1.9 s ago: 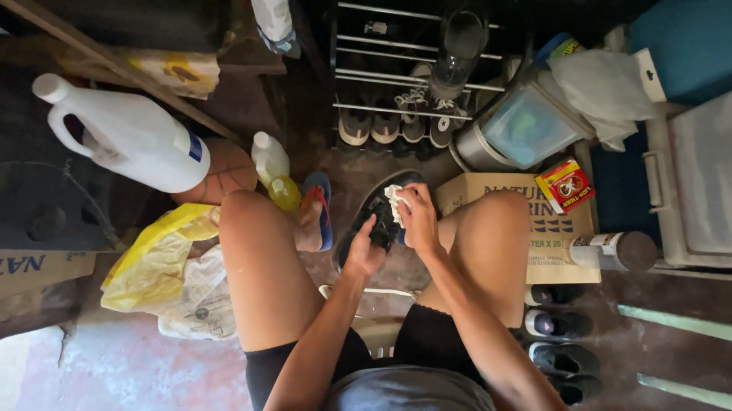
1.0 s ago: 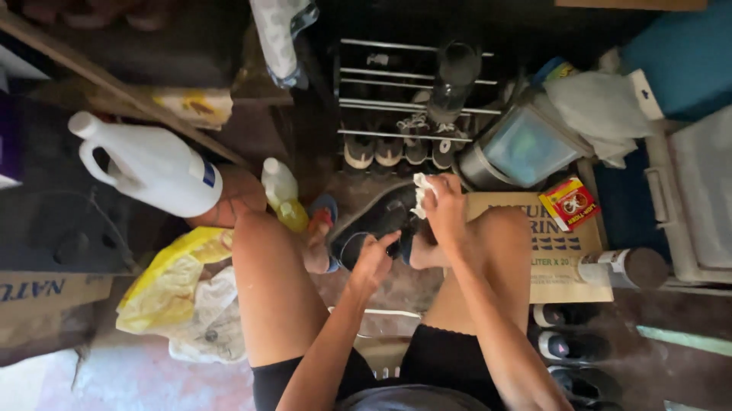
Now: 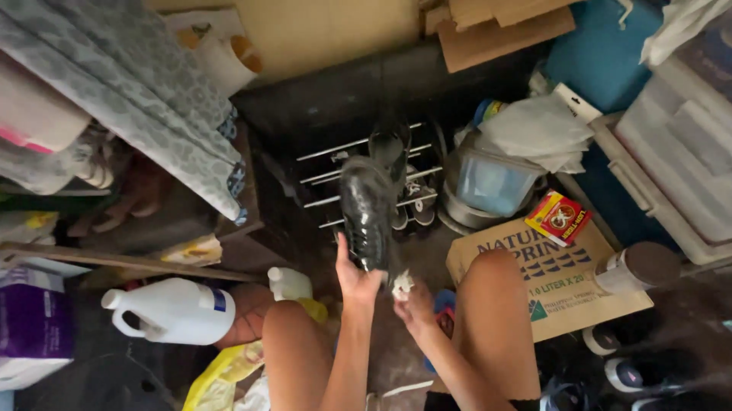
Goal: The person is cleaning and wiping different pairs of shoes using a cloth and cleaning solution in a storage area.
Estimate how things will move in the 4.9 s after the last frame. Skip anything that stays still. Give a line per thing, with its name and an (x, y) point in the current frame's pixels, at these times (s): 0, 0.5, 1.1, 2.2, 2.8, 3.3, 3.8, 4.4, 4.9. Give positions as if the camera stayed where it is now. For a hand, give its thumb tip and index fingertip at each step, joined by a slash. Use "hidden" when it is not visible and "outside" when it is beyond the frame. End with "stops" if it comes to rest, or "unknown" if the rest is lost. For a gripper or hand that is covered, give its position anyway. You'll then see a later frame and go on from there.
white cleaning cloth: (403, 285) (387, 292) (373, 273) (384, 273) (384, 289) (370, 317) (368, 297) (355, 285) (356, 294)
black leather shoe: (367, 217) (341, 242) (366, 267) (351, 281) (359, 267) (343, 259) (340, 212) (331, 201) (329, 203)
left hand: (343, 227)/(361, 222) (328, 252)/(336, 245) (338, 270)/(362, 269) (378, 292)/(376, 300) (346, 287)/(355, 282) (336, 277)/(344, 271) (323, 236)/(335, 220) (318, 227)/(320, 222) (321, 226)/(323, 238)
right hand: (407, 286)/(410, 278) (383, 291)/(384, 290) (376, 268)/(379, 256) (383, 266)/(379, 262) (385, 290)/(384, 280) (367, 314)/(374, 305) (366, 289)/(370, 286) (356, 283)/(353, 278) (357, 288)/(351, 274)

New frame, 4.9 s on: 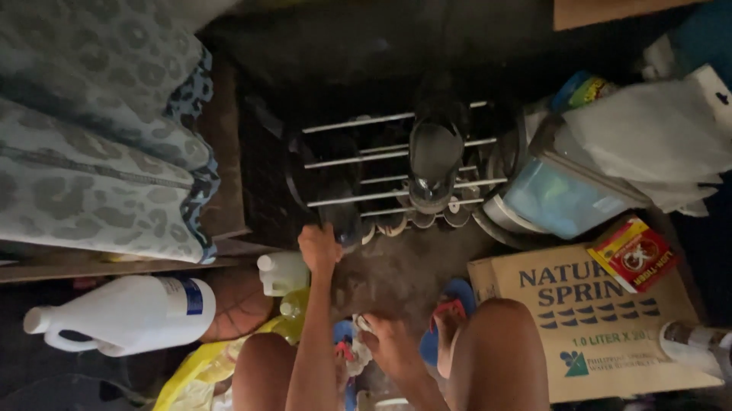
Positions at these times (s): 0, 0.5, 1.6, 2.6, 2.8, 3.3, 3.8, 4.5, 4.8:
white cleaning cloth: (360, 342) (365, 339) hidden (414, 337) (378, 364) (390, 348) (390, 336) (353, 377) (383, 346)
black leather shoe: (436, 148) (436, 148) (440, 136) (390, 305) (388, 337) (380, 352) (373, 374) (396, 318) (388, 334)
left hand: (325, 227)/(326, 243) (328, 209)/(335, 225) (427, 102)/(437, 103) (343, 322)/(381, 317) (335, 351)/(381, 342) (326, 357)/(383, 342) (310, 371)/(385, 352) (421, 354)/(420, 347) (407, 376)/(409, 358)
right hand: (362, 335)/(357, 313) (367, 325)/(359, 312) (376, 338)/(374, 335) (419, 332)/(428, 314) (378, 359)/(371, 352) (391, 349)/(384, 341) (389, 327)/(377, 321) (355, 372)/(339, 369) (382, 338)/(364, 328)

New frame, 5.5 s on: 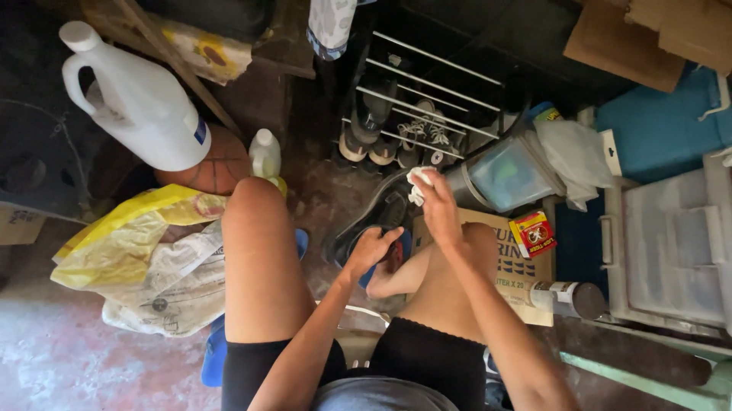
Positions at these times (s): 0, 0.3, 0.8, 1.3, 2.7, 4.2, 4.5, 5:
white cleaning cloth: (417, 184) (437, 179) (414, 190) (398, 208) (402, 202) (406, 197) (417, 196) (407, 202)
black leather shoe: (381, 215) (390, 209) (385, 212) (386, 191) (383, 215) (368, 218) (369, 215) (380, 217)
left hand: (403, 230)/(394, 242) (401, 226)/(393, 240) (398, 214)/(396, 214) (367, 193)/(382, 196) (360, 187)/(392, 197) (391, 236)/(380, 247) (385, 228)/(379, 242) (385, 213)/(385, 218)
right hand: (420, 193)/(412, 176) (441, 190)/(440, 170) (413, 186)/(414, 178) (406, 212)/(404, 197) (401, 212)/(391, 200) (412, 205)/(397, 191) (424, 207)/(414, 187) (399, 203)/(397, 190)

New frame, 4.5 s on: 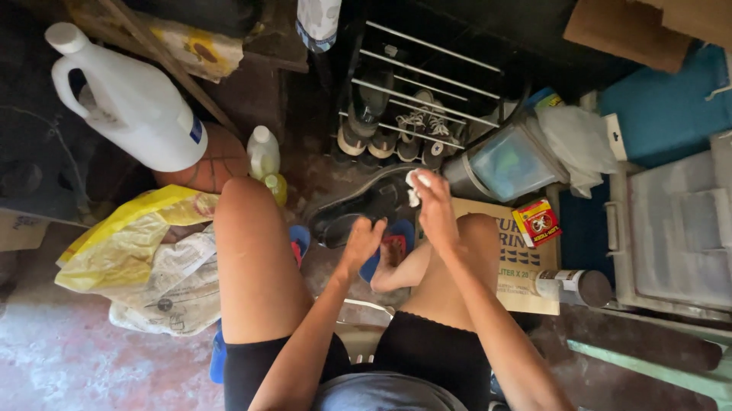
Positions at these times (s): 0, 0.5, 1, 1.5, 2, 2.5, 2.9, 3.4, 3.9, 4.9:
white cleaning cloth: (415, 186) (405, 192) (398, 204) (374, 254) (360, 255) (365, 267) (400, 241) (413, 162) (413, 137) (398, 133)
black leather shoe: (368, 207) (378, 208) (383, 194) (357, 178) (349, 173) (363, 186) (387, 189) (402, 145) (410, 106) (404, 101)
left hand: (384, 219)/(379, 234) (382, 204)/(383, 209) (363, 191)/(376, 195) (331, 187)/(341, 183) (330, 189)/(339, 184) (343, 197)/(358, 198) (380, 201)/(391, 201) (371, 201)/(380, 196) (409, 157)/(405, 150) (352, 112)/(364, 95)
right hand: (423, 197)/(411, 177) (397, 194)/(394, 181) (406, 214)/(398, 195) (373, 259)/(375, 248) (357, 260)/(358, 254) (361, 246)/(370, 248) (394, 233)/(393, 244) (409, 178)/(417, 153) (412, 136)/(426, 115) (401, 134)/(399, 120)

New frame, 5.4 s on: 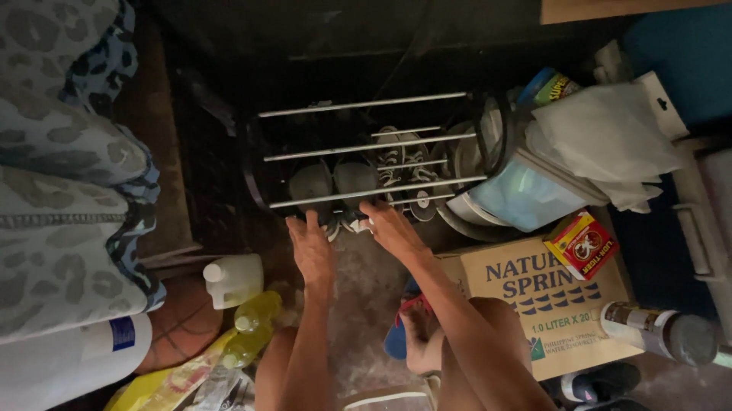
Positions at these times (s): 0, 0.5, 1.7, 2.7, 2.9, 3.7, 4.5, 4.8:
white cleaning cloth: (361, 225) (381, 230) (331, 307) outside outside outside outside outside
black leather shoe: (310, 188) (321, 201) stops
left hand: (318, 226)/(312, 213) (297, 278)/(294, 264) (242, 315)/(248, 294) (552, 372)/(550, 370) (537, 348)/(535, 345) outside outside outside
right hand: (361, 219)/(363, 207) (389, 229)/(381, 200) (340, 312)/(333, 304) outside outside outside outside outside

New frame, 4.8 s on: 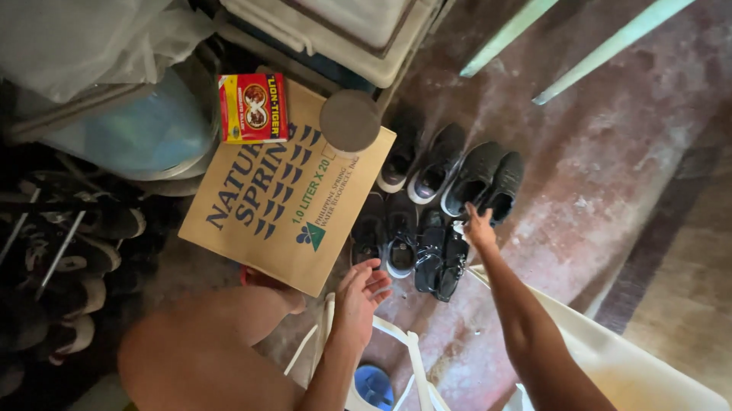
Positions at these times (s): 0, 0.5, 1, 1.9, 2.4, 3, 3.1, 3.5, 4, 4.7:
white cleaning cloth: (461, 227) (464, 232) (462, 248) (443, 303) outside outside (30, 407) (31, 383) (98, 361) outside
dark gray white-soled sneaker: (471, 179) (473, 182) (463, 212) (367, 248) outside outside outside outside outside (74, 363)
dark gray white-soled sneaker: (502, 188) (504, 191) (493, 221) (444, 226) outside outside outside outside stops
left hand: (368, 269)/(379, 262) (373, 268)/(381, 261) (382, 274)/(390, 268) (387, 337)/(387, 313) (28, 382)/(41, 387) outside outside outside outside outside
right hand: (466, 226)/(467, 203) (468, 204)/(482, 219) (474, 231)/(474, 241) (442, 292)/(432, 269) outside outside outside (3, 385)/(11, 368) (78, 356)/(85, 353) outside

